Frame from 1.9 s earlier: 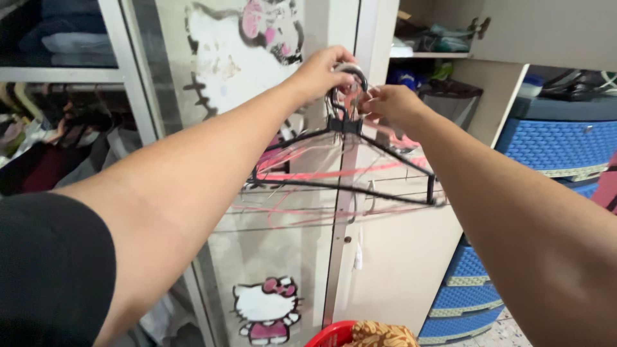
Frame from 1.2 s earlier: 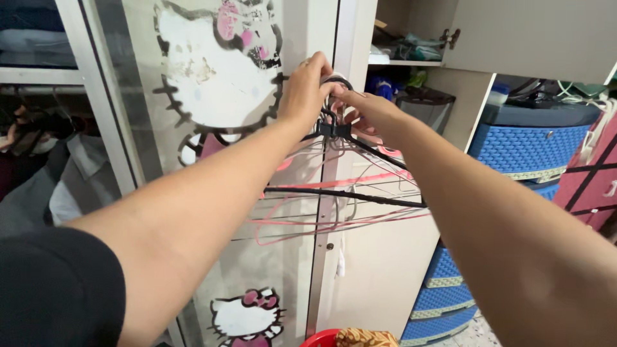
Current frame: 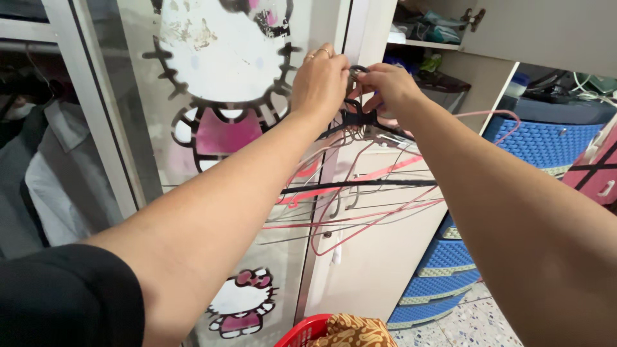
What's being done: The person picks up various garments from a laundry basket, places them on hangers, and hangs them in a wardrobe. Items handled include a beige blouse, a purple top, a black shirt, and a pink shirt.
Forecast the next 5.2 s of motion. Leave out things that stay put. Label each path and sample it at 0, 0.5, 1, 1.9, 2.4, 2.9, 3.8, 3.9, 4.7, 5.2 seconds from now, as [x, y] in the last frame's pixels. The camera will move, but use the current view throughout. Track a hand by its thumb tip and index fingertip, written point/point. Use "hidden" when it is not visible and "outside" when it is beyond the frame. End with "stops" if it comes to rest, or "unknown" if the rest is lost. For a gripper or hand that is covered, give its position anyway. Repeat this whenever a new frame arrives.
bunch of pink and wire hangers: [355, 179] [341, 165] [369, 147] [373, 158] [375, 164] stops
black plastic hanger: [359, 149] [341, 152] [317, 143] hidden hidden [467, 208] [467, 208] [467, 208] [467, 208] [398, 180]
beige blouse: hidden hidden outside outside [558, 344] outside outside outside outside outside
left hand: [345, 71]/[344, 72] [345, 76]/[345, 74] [385, 118]/[393, 100] outside [526, 225]/[554, 248] [439, 285]/[438, 298] [441, 211]/[451, 226] [424, 223]/[428, 241] [360, 220]/[353, 224] [403, 229]/[378, 226]
right hand: [365, 78]/[362, 83] [360, 89]/[362, 74] [372, 183]/[385, 155] outside outside [536, 263]/[517, 267] [480, 269]/[463, 266] [500, 243]/[475, 242] [419, 270]/[427, 240] [424, 151]/[414, 138]

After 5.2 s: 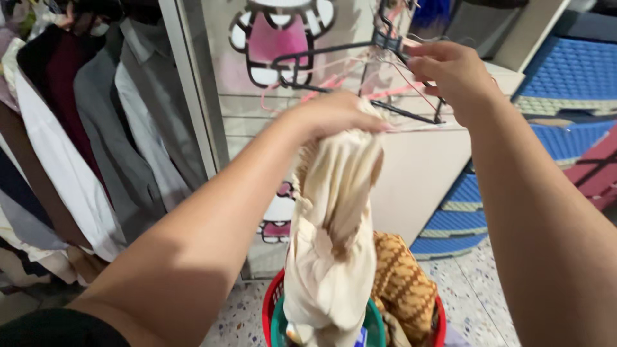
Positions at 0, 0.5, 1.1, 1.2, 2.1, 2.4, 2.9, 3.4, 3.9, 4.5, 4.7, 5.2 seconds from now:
black plastic hanger: [374, 75] [366, 66] [360, 65] [361, 68] [389, 108] [478, 152] [544, 201] [528, 180] [550, 120] [269, 167] [195, 160] [82, 157]
beige blouse: [333, 236] [339, 224] [325, 225] [322, 225] [325, 257] [323, 249] [341, 239] [383, 230] [370, 212] [286, 227] [256, 224] [171, 243]
left hand: [385, 131]/[368, 133] [383, 165]/[372, 172] [357, 117]/[352, 107] [353, 115]/[351, 101] [357, 197]/[363, 195] [361, 169]/[361, 165] [389, 133]/[402, 128] [470, 137]/[472, 128] [484, 101]/[480, 100] [241, 154]/[240, 147] [168, 156]/[171, 148] [95, 139]/[81, 101]
right hand: [417, 67]/[414, 57] [414, 75]/[419, 69] [406, 73]/[410, 60] [405, 72]/[408, 60] [410, 110]/[412, 111] [481, 144]/[470, 146] [546, 174]/[527, 177] [510, 148]/[509, 155] [439, 205]/[436, 169] [377, 188]/[372, 184] [342, 160]/[342, 160] [153, 127]/[157, 114]

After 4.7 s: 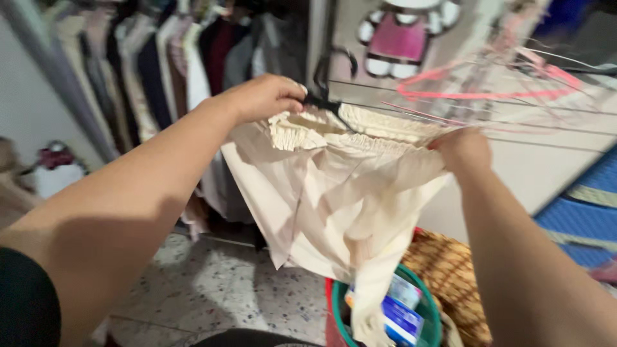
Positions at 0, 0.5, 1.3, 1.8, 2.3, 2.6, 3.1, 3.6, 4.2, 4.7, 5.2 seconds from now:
black plastic hanger: [326, 114] [274, 96] [298, 111] [277, 42] hidden hidden hidden hidden hidden hidden hidden
beige blouse: [337, 193] [230, 178] [201, 190] [228, 120] [241, 74] [249, 70] [306, 83] stops
left hand: [298, 110]/[299, 104] [254, 84]/[249, 53] [186, 136]/[183, 137] [265, 68]/[264, 71] outside outside [305, 183]/[307, 175] outside outside outside outside
right hand: [439, 148]/[438, 148] [288, 84]/[294, 74] [306, 105]/[311, 101] [286, 46]/[283, 37] outside/[250, 2] [253, 44]/[260, 45] [382, 226]/[386, 227] outside outside outside outside

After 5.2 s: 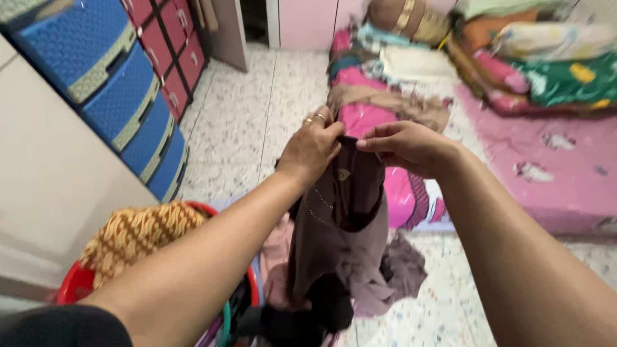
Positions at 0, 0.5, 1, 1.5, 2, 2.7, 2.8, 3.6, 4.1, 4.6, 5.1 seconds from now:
purple top: [347, 231] [361, 235] [342, 244] [341, 238] [267, 204] [147, 287] [155, 307] [154, 337] [145, 338] [153, 318] [189, 330]
thin white wire hanger: hidden hidden hidden hidden hidden hidden hidden outside outside outside [154, 131]
left hand: [335, 146]/[337, 135] [360, 107]/[368, 125] [340, 127]/[337, 142] [309, 108]/[309, 118] outside outside outside outside/[6, 345] outside outside outside
right hand: [362, 147]/[358, 145] [368, 114]/[365, 117] [346, 139]/[341, 145] [342, 144]/[345, 153] [223, 83]/[172, 24] outside outside outside outside outside [105, 123]/[120, 141]

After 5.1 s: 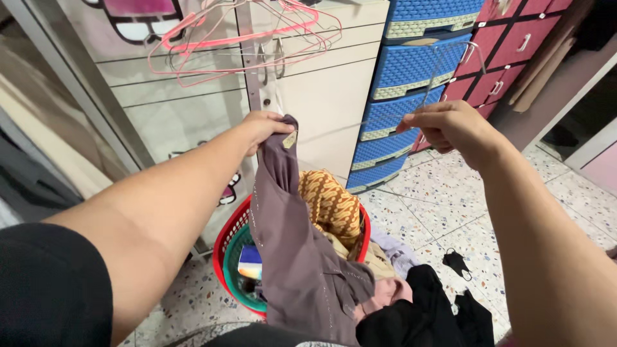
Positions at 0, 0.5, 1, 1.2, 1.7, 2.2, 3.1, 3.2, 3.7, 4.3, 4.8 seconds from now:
purple top: [299, 255] [327, 262] [320, 269] [324, 274] [337, 256] [327, 245] [299, 260] [302, 265] [282, 245] [302, 287] [303, 281]
thin white wire hanger: [424, 140] [415, 161] [437, 162] [415, 184] [450, 181] [422, 137] [298, 181] [301, 181] [277, 171] [313, 277] [310, 310]
left hand: [292, 128]/[288, 122] [334, 141]/[319, 118] [311, 148]/[317, 139] [327, 153]/[346, 130] [377, 156]/[393, 145] [362, 125]/[364, 117] [259, 170]/[255, 165] [265, 174]/[261, 169] [252, 170]/[244, 168] [281, 280]/[298, 275] [286, 308]/[301, 304]
right hand: [408, 118]/[402, 130] [402, 118]/[398, 123] [421, 119]/[411, 124] [395, 150]/[384, 154] [416, 143]/[409, 149] [359, 228]/[347, 222] [404, 208]/[396, 205] [400, 204]/[392, 201] [381, 212]/[377, 203] [353, 314]/[351, 304] [334, 287]/[336, 265]

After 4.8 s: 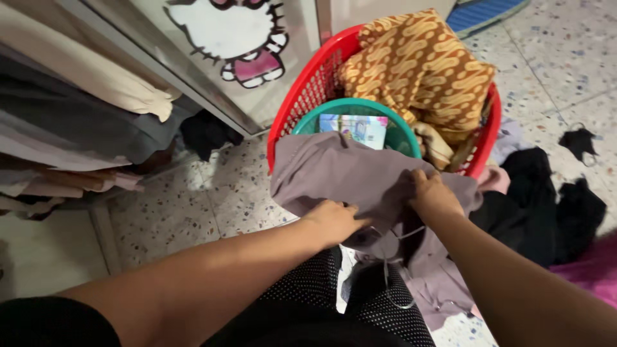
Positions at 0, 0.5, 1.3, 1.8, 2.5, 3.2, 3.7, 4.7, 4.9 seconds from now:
purple top: [371, 193] [385, 222] [391, 219] [401, 198] [416, 267] outside [3, 277] outside outside
thin white wire hanger: [386, 243] [380, 251] [380, 251] [380, 251] [295, 300] hidden outside outside hidden
left hand: [351, 227]/[368, 221] [387, 156]/[378, 167] [382, 140]/[385, 143] [365, 182]/[359, 181] [406, 197]/[399, 173] unknown
right hand: [410, 202]/[415, 175] [407, 158]/[409, 152] [389, 175]/[389, 166] [407, 256]/[389, 224] [513, 227]/[511, 231] unknown

